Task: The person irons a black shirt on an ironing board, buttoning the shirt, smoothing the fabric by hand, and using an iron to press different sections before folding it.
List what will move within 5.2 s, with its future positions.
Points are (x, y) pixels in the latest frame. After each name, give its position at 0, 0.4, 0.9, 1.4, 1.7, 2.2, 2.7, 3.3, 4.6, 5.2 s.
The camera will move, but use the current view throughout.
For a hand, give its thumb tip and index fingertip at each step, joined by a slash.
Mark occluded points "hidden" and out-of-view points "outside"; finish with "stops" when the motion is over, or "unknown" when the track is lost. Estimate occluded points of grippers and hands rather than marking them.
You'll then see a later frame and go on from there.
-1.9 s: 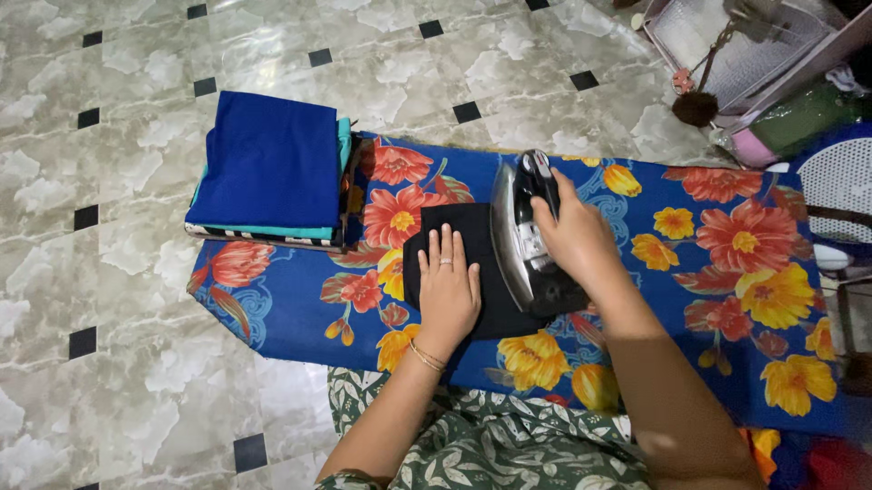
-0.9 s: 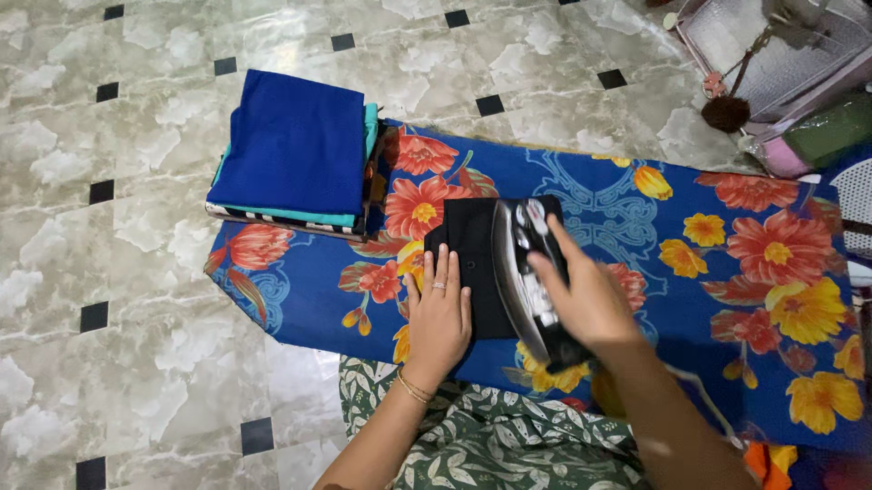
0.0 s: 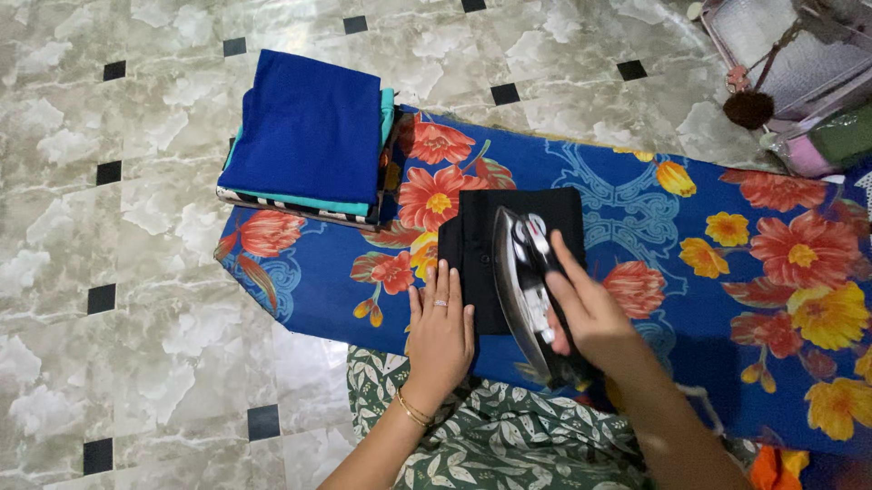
black and silver clothes iron: (537, 295) (531, 254) (551, 303) (587, 228) (603, 273) (679, 339) (686, 351) (686, 355) (722, 376) (683, 355)
folded black shirt with patterned panel: (501, 261) (501, 261) (501, 261) (501, 261) (501, 261) (522, 263) (499, 290) (528, 334) (508, 333) (522, 329)
left hand: (469, 307)/(451, 270) (469, 308)/(452, 270) (468, 308)/(450, 270) (466, 310)/(449, 273) (466, 309)/(446, 272) (497, 222)/(471, 177) (473, 254)/(452, 239) (553, 282)/(569, 258) (578, 282)/(570, 275) (571, 346)/(575, 294)
right hand: (552, 281)/(556, 234) (536, 222)/(541, 186) (563, 285)/(571, 243) (609, 183)/(604, 160) (630, 242)/(630, 210) (727, 322)/(728, 282) (734, 337)/(739, 295) (737, 347)/(744, 300) (765, 377)/(777, 330) (724, 353)/(730, 306)

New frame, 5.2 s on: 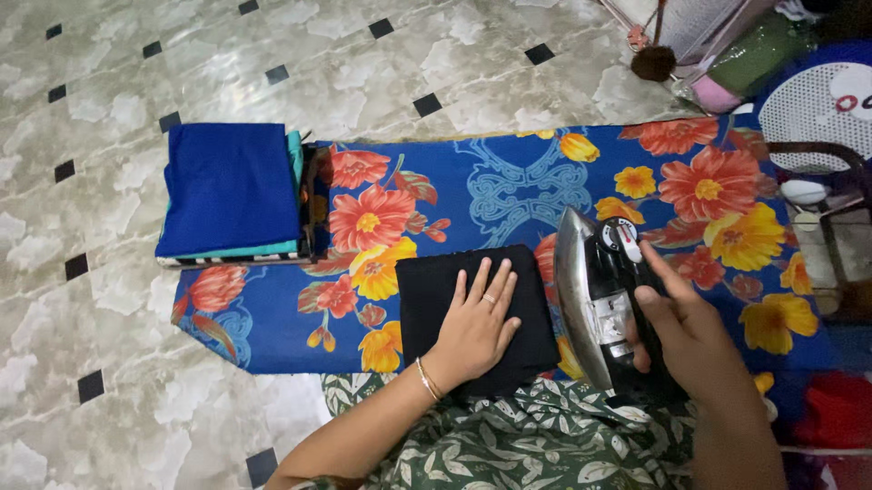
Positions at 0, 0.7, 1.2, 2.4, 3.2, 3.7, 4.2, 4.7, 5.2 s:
black and silver clothes iron: (610, 308) (513, 270) (526, 334) (541, 323) (532, 284) (546, 325) (536, 296) (535, 301) (539, 335)
left hand: (515, 324)/(508, 274) (462, 320)/(437, 280) (461, 319)/(436, 280) (420, 307)/(382, 280) stops
right hand: (641, 296)/(643, 251) (516, 239)/(530, 205) (532, 316)/(550, 274) (555, 287)/(555, 249) (541, 245)/(546, 209) (556, 306)/(565, 258) (534, 264)/(559, 226) (527, 272)/(556, 226) (556, 322)/(561, 272)

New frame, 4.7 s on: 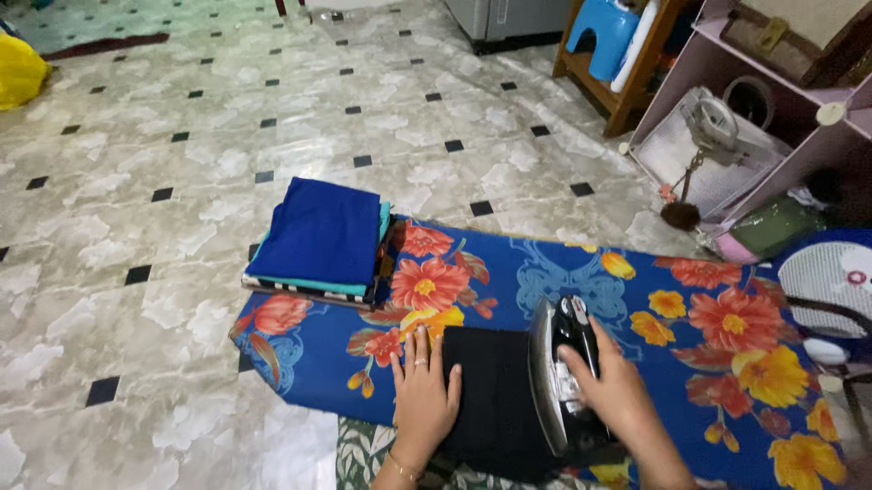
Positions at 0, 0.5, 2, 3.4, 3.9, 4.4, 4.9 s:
black and silver clothes iron: (567, 377) (567, 412) (574, 413) (570, 348) (621, 427) (729, 457) (730, 460)
folded black shirt with patterned panel: (499, 400) (499, 400) (499, 400) (499, 400) (497, 392) (519, 376) (568, 377)
left hand: (456, 364)/(434, 331) (455, 364)/(432, 331) (456, 367)/(431, 332) (454, 376)/(430, 351) (455, 394)/(430, 353) (530, 325)/(565, 324) (597, 461)/(585, 386)
right hand: (564, 347)/(594, 312) (587, 400)/(593, 356) (594, 396)/(598, 356) (580, 320)/(588, 290) (652, 416)/(655, 371) (773, 457)/(793, 407) (755, 464)/(778, 415)

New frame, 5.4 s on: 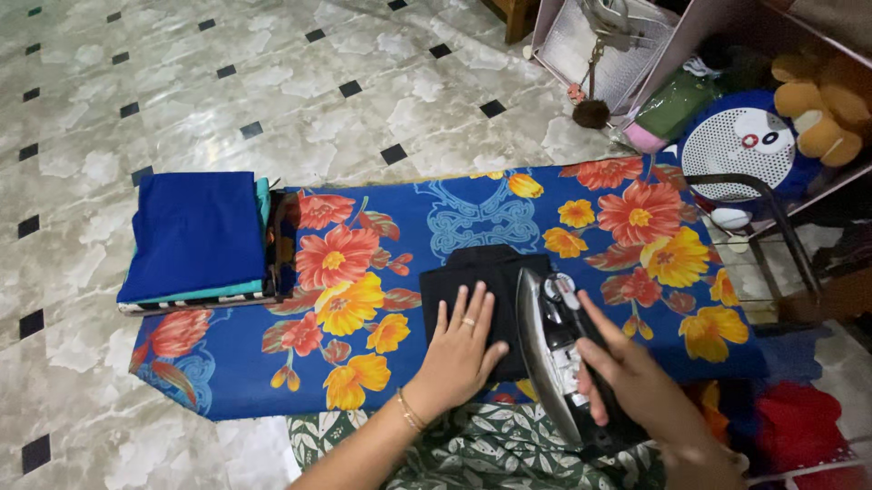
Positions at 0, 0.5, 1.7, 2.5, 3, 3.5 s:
black and silver clothes iron: (565, 357) (539, 297) (557, 355) (555, 310) (593, 360) (717, 345)
left hand: (506, 356)/(490, 301) (495, 332)/(473, 291) (491, 336)/(467, 293) (450, 320)/(412, 305) (445, 308)/(418, 303) (445, 288)/(453, 286)
right hand: (578, 343)/(583, 294) (545, 280)/(554, 239) (563, 337)/(583, 295) (561, 282)/(576, 244) (605, 344)/(620, 298) (757, 336)/(766, 302)

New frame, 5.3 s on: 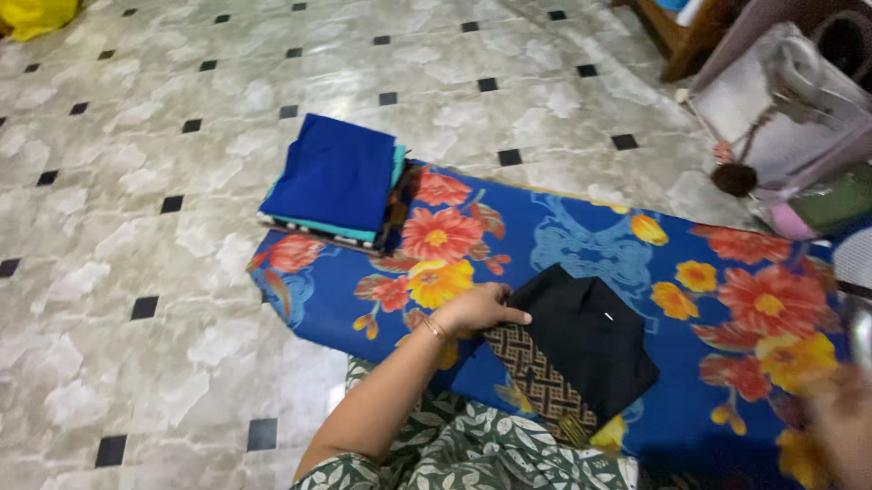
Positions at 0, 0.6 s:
folded black shirt with patterned panel: (572, 351) (509, 326)
left hand: (525, 320)/(507, 305) (464, 309)/(479, 283)
right hand: (766, 378)/(792, 364) (594, 362)/(566, 339)

